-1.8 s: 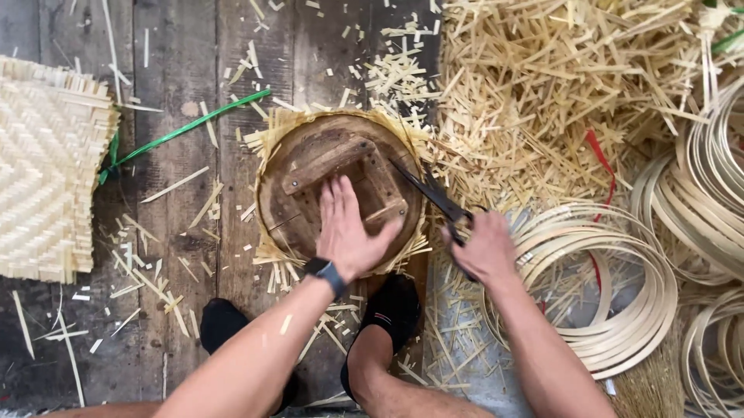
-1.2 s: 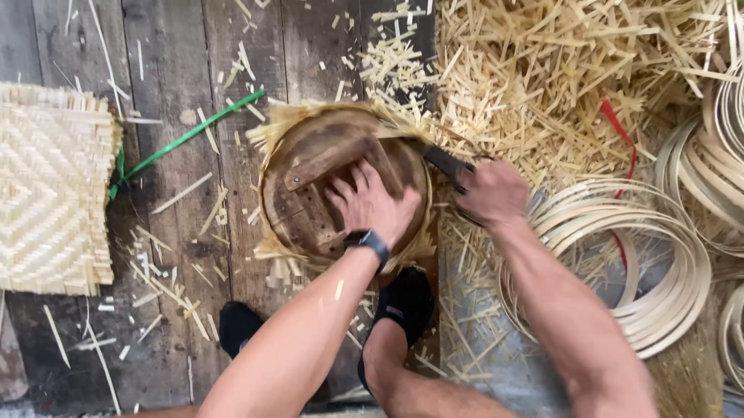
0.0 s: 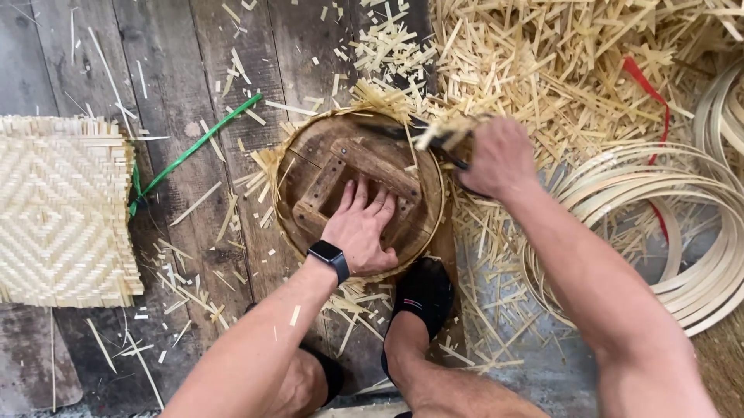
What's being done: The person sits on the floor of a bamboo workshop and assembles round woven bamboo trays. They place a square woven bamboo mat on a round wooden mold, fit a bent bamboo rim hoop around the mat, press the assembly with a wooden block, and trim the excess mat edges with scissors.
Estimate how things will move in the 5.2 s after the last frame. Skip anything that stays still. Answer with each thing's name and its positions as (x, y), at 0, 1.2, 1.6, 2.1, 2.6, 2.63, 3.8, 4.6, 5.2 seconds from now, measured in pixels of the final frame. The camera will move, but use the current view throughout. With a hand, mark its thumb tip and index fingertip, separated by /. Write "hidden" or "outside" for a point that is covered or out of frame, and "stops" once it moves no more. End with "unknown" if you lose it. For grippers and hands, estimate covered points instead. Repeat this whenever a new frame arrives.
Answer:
black metal scissors: (439, 140) (447, 157) (433, 147) (428, 145) (419, 141) (431, 146) (470, 151) (424, 153) (433, 157)
round wooden mold: (359, 193) (348, 204) (349, 202) (345, 196) (345, 195) (343, 196) (340, 202) (342, 210) (346, 212)
round woven bamboo tray: (359, 194) (348, 206) (349, 204) (345, 198) (345, 196) (343, 197) (340, 203) (342, 211) (346, 212)
left hand: (389, 251)/(388, 191) (385, 246)/(383, 171) (374, 253)/(391, 182) (398, 217)/(353, 173) (384, 242)/(365, 179) (380, 246)/(365, 182) (398, 230)/(355, 160) (360, 275)/(389, 205) (341, 280)/(394, 224)
right hand: (466, 158)/(491, 150) (483, 167)/(496, 171) (463, 156)/(476, 162) (464, 169)/(475, 167) (477, 165)/(481, 163) (479, 165)/(485, 168) (497, 172)/(520, 171) (469, 169)/(486, 157) (472, 168)/(494, 167)

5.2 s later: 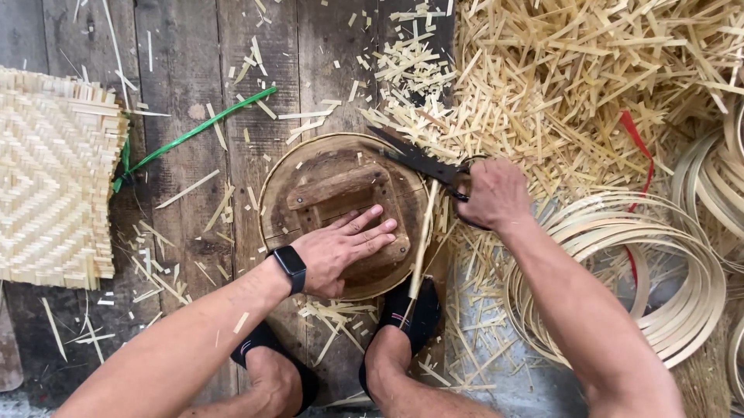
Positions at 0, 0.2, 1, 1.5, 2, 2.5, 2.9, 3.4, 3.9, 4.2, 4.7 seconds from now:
black metal scissors: (439, 171) (456, 167) (515, 149) stops
round wooden mold: (345, 216) (346, 214) (341, 218) (349, 227) (352, 210) (350, 188) (347, 204) (333, 237) (398, 247) (526, 243) (470, 238)
round woven bamboo tray: (345, 216) (346, 214) (340, 218) (344, 228) (345, 214) (342, 194) (339, 215) (281, 262) (318, 258) (212, 1) outside
left hand: (333, 283)/(393, 231) (330, 283)/(392, 236) (395, 148)/(377, 139) (304, 170)/(293, 164) (278, 235)/(273, 232) (318, 265)/(311, 265) (284, 239)/(288, 245) (223, 260)/(257, 219) (264, 233)/(274, 216) (117, 52)/(148, 30) (352, 195)/(378, 205)
right hand: (465, 187)/(486, 188) (483, 178)/(497, 195) (424, 217)/(426, 222) (425, 247)/(429, 243) (427, 236)/(430, 233) (418, 236)/(420, 236) (346, 273)/(359, 238) (374, 244)/(375, 267) (489, 280)/(463, 276) (626, 298)/(569, 291) (570, 262)/(526, 231)

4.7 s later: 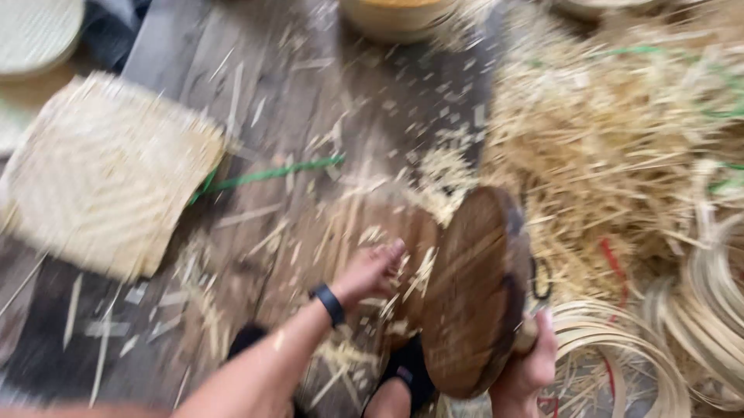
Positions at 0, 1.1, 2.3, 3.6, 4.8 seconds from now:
round wooden mold: (477, 290) (395, 247) (402, 242) hidden hidden
square woven bamboo mat: (107, 176) (101, 146) (112, 158) (391, 239) (389, 231)
left hand: (398, 237)/(405, 257) (92, 190)/(86, 185) (86, 196)/(91, 203) (330, 235)/(319, 232) (338, 216)/(306, 192)
right hand: (548, 316)/(518, 293) (438, 288)/(428, 304) (446, 290)/(437, 299) (391, 284)/(402, 247) (571, 377)/(581, 374)

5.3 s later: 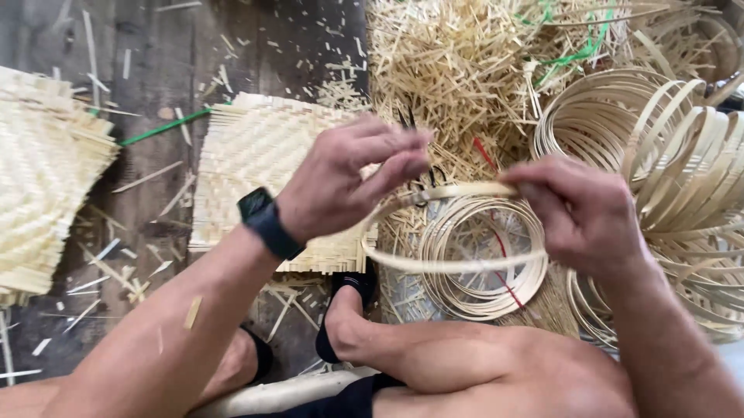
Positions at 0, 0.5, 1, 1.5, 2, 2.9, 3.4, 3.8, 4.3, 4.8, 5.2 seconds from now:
bamboo rim hoop: (459, 228) (464, 140) (374, 108) (388, 209) (579, 227) outside hidden hidden hidden hidden hidden
bamboo rim hoop: hidden hidden hidden hidden hidden (483, 262) (527, 206) (408, 151) (337, 256) (326, 158) (307, 170)
left hand: (406, 167)/(408, 130) (356, 116)/(381, 153) (204, 97)/(245, 145) (246, 158)/(257, 194) (272, 190)/(285, 188) (276, 211)/(281, 210) (393, 208)/(390, 177) (259, 100)/(288, 118) (245, 165)/(259, 190) (202, 171)/(224, 197) (172, 131)/(195, 153)
right hand: (527, 179)/(511, 171) (561, 134)/(608, 80) (454, 273)/(446, 261) (508, 136)/(484, 164) (620, 256)/(607, 255) (442, 285)/(458, 278) (528, 253)/(527, 246) (567, 114)/(508, 137) (410, 142)/(403, 182) (448, 129)/(414, 148) (430, 160)/(423, 134)

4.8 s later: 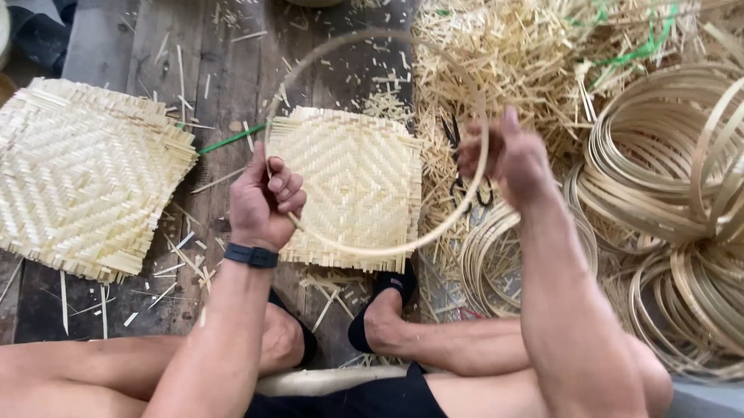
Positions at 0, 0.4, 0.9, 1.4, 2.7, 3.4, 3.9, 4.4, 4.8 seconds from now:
square woven bamboo mat: (345, 188) (345, 188) (345, 188) (345, 188) (345, 188) (344, 168) (336, 190) (330, 191) (342, 177)
bamboo rim hoop: (377, 142) (358, 153) (352, 141) (334, 168) (338, 189) (344, 179) (337, 201) (330, 199) (342, 183)
left hand: (269, 151)/(286, 174) (245, 115)/(264, 135) (244, 127)/(255, 145) (243, 160)/(251, 156) (269, 191)/(265, 191) (345, 117)/(348, 117) (343, 130)/(336, 144) (320, 112)/(319, 115) (257, 137)/(268, 155)
right hand: (495, 115)/(460, 133) (476, 145)/(470, 120) (448, 156)/(449, 127) (415, 182)/(421, 162) (404, 198)/(408, 192) (298, 246)/(299, 207) (365, 139)/(367, 152) (392, 168)/(393, 172) (427, 155)/(411, 166)

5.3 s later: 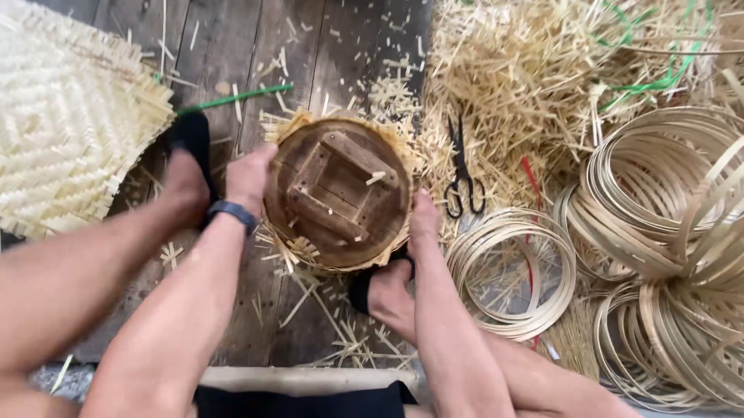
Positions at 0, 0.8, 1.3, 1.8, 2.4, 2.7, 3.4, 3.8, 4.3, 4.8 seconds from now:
black metal scissors: (460, 168) (460, 168) (455, 189) (512, 246) (662, 282) (567, 210) (425, 221) (392, 194) (403, 195) (395, 190)
round wooden mold: (339, 192) (325, 231) (334, 203) (340, 195) (338, 194) (330, 196) (311, 201) (306, 194) (314, 196) (319, 199)
square woven bamboo mat: (339, 192) (323, 232) (335, 200) (341, 192) (338, 193) (331, 195) (311, 200) (307, 192) (314, 194) (319, 196)
bamboo rim hoop: (339, 193) (324, 233) (333, 203) (339, 195) (338, 195) (330, 197) (311, 202) (306, 195) (314, 197) (318, 199)
left hand: (274, 152)/(271, 153) (305, 230)/(294, 192) (383, 208)/(344, 164) (392, 204)/(352, 159) (390, 210)/(355, 162) (379, 218)/(361, 163) (358, 222)/(344, 170) (343, 233)/(341, 180) (326, 242)/(355, 196) (373, 216)/(338, 183)
right hand: (421, 192)/(410, 194) (365, 220)/(373, 185) (448, 228)/(467, 209) (483, 268)/(492, 280) (590, 307)/(599, 298) (556, 233)/(577, 250) (426, 246)/(451, 247) (410, 219)/(420, 221) (415, 209)/(427, 209) (410, 205)/(423, 203)

